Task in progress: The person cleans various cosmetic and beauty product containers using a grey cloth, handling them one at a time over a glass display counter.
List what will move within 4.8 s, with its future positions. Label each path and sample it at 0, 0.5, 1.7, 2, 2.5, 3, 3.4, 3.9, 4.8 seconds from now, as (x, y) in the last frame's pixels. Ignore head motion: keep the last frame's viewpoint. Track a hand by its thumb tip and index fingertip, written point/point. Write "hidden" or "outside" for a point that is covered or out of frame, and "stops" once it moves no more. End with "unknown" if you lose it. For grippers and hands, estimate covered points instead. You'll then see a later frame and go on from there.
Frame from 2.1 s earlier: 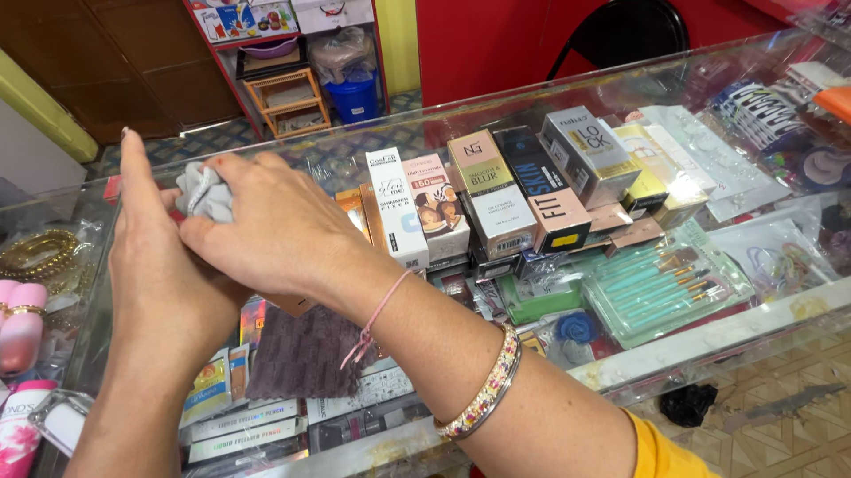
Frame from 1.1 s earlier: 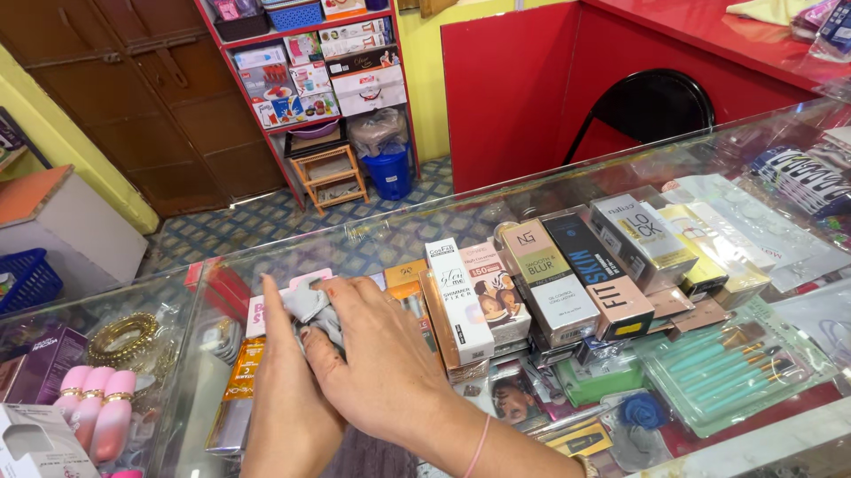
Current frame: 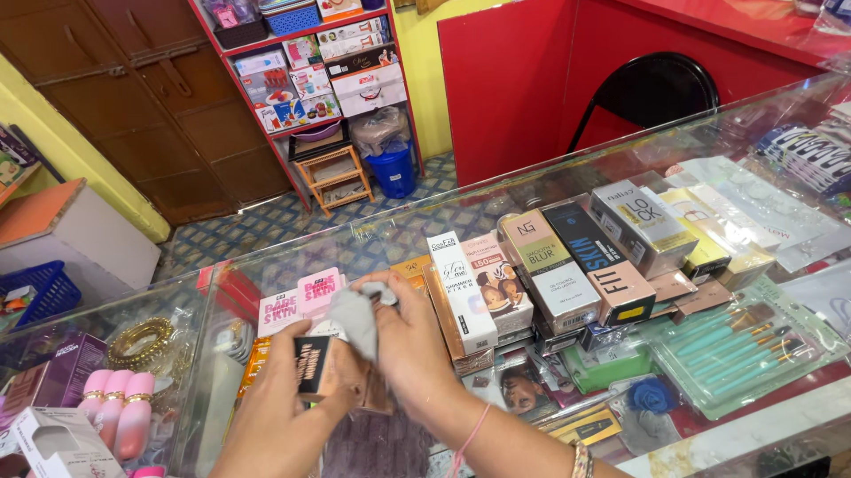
grey cloth: (356, 316) (337, 351) (332, 358) (302, 361) (299, 369) (333, 360) (318, 339) (295, 358) (345, 314)
peach Colors Queen box: (332, 372) (311, 380) (300, 396) (288, 396) (280, 397) (297, 374) (278, 359) (221, 335) (267, 351)
left hand: (347, 388)/(298, 322) (336, 405)/(287, 350) (293, 426)/(308, 351) (322, 424)/(252, 314) (318, 425)/(266, 371) (320, 402)/(274, 352) (276, 332)/(256, 308) (161, 331)/(210, 286) (182, 329)/(276, 301)
right hand: (379, 303)/(355, 288) (359, 329)/(357, 334) (343, 336)/(339, 346) (312, 334)/(305, 341) (300, 344)/(291, 355) (338, 346)/(333, 350) (326, 310)/(312, 317) (262, 387)/(299, 334) (340, 285)/(329, 292)

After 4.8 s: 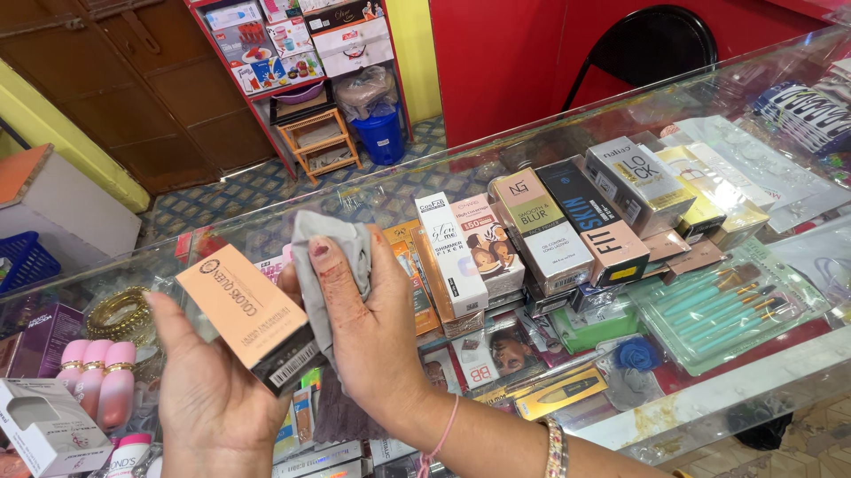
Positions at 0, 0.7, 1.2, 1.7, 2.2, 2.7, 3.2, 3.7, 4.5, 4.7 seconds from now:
grey cloth: (328, 272) (248, 268) (299, 260) (287, 307) (295, 324) (309, 325) (308, 335) (332, 310) (381, 340) (387, 335)
peach Colors Queen box: (249, 316) (280, 383) (289, 352) (224, 313) (179, 299) (191, 277) (188, 278) (287, 250) (376, 253) (390, 257)
left hand: (154, 294)/(256, 264) (216, 302)/(272, 282) (231, 288)/(284, 275) (155, 287)/(220, 254) (86, 301)/(146, 256) (148, 289)/(163, 278) (149, 276)/(150, 284) (250, 237)/(274, 234) (353, 239)/(375, 242) (374, 251)/(391, 250)
right hand: (321, 240)/(310, 249) (219, 298)/(247, 227) (276, 256)/(283, 253) (261, 310)/(269, 307) (272, 311)/(269, 304) (292, 308)/(283, 303) (282, 356)/(285, 325) (338, 337)/(329, 251) (421, 358)/(401, 276) (428, 353)/(410, 277)

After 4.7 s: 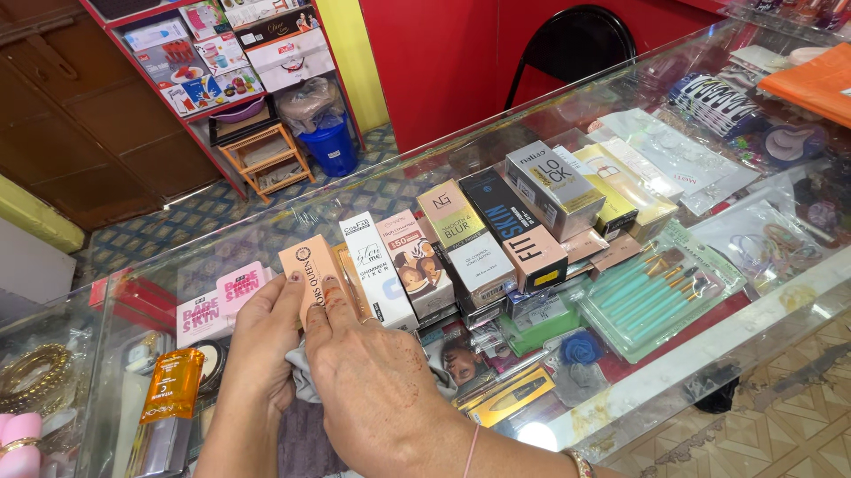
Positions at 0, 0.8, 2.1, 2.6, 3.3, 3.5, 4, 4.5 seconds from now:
grey cloth: (303, 372) (300, 366) (182, 336) outside outside outside outside outside
peach Colors Queen box: (316, 283) (322, 285) (339, 293) stops
left hand: (297, 278)/(320, 274) (310, 294)/(310, 265) (184, 324)/(187, 271) outside outside outside outside outside
right hand: (349, 386)/(326, 307) (344, 380)/(336, 320) (205, 365)/(176, 297) outside outside outside outside outside

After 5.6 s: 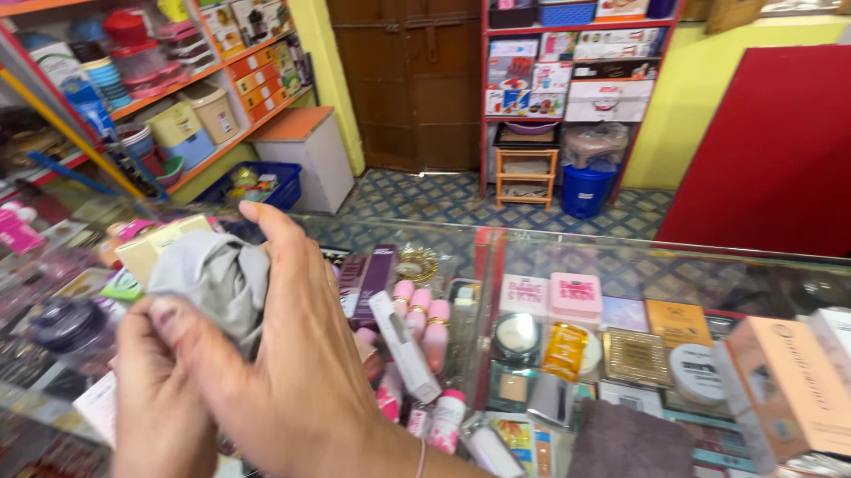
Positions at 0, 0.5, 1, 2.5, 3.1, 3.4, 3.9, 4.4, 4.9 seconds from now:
grey cloth: (213, 281) (690, 247) outside outside outside outside (846, 365) (751, 371) (699, 345)
gold foundation box: (162, 255) (491, 255) (596, 292) (688, 424) (617, 302) outside (724, 434) (635, 397) (630, 386)
left hand: (201, 312)/(190, 305) (543, 311)/(532, 292) (685, 345)/(681, 283) (781, 364)/(768, 328) (714, 349)/(708, 313) (819, 370)/(785, 333) (787, 364)/(757, 341) (734, 427)/(705, 379) (718, 439)/(683, 377)
right hand: (175, 314)/(269, 210) (661, 267)/(783, 178) outside outside outside outside outside/(810, 309) (764, 405)/(758, 355) (712, 361)/(713, 334)

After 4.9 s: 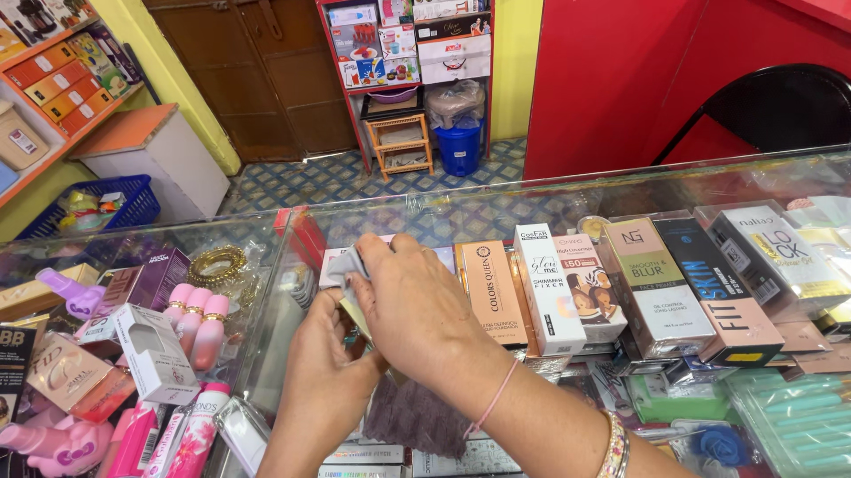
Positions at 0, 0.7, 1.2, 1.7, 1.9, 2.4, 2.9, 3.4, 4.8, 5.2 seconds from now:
grey cloth: (347, 268) (359, 265) (383, 293) (386, 290) (339, 302) (378, 333) (349, 318) (349, 306) (451, 265) (448, 275)
gold foundation box: (355, 319) (359, 324) (352, 309) (333, 321) (312, 329) (336, 331) (312, 338) (252, 321) (350, 285) (388, 275)
left hand: (395, 344)/(373, 299) (388, 339)/(359, 302) (358, 348)/(337, 265) (344, 350)/(323, 271) (337, 346)/(296, 262) (351, 352)/(336, 284) (341, 355)/(312, 293) (152, 303)/(204, 265) (267, 246)/(330, 220) (382, 244)/(382, 231)
right hand: (353, 280)/(367, 256) (363, 269)/(386, 263) (389, 256)/(398, 275) (399, 266)/(412, 237) (337, 310)/(330, 270) (387, 311)/(377, 294) (357, 305)/(343, 281) (366, 315)/(375, 275) (433, 245)/(435, 263) (415, 289)/(453, 255)

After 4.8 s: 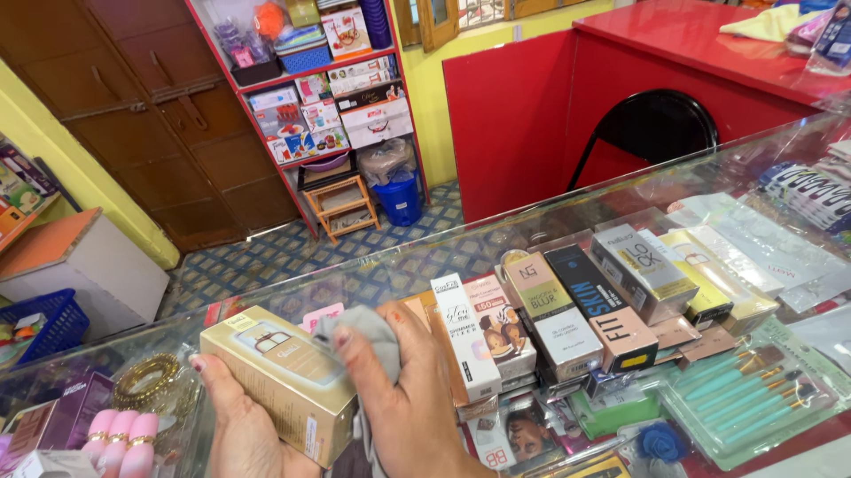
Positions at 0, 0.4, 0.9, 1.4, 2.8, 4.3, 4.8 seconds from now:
grey cloth: (366, 345) (370, 351) (416, 313) (410, 324) (383, 335) outside outside
gold foundation box: (282, 380) (316, 362) (358, 372) (376, 381) (385, 390) stops
left hand: (194, 359)/(259, 316) (311, 331)/(312, 316) (343, 344)/(347, 330) (359, 350)/(370, 340) (361, 356)/(336, 331) outside outside
right hand: (344, 333)/(354, 345) (340, 373)/(373, 330) (417, 330)/(411, 294) (411, 338)/(400, 316) (386, 353)/(380, 308) outside outside

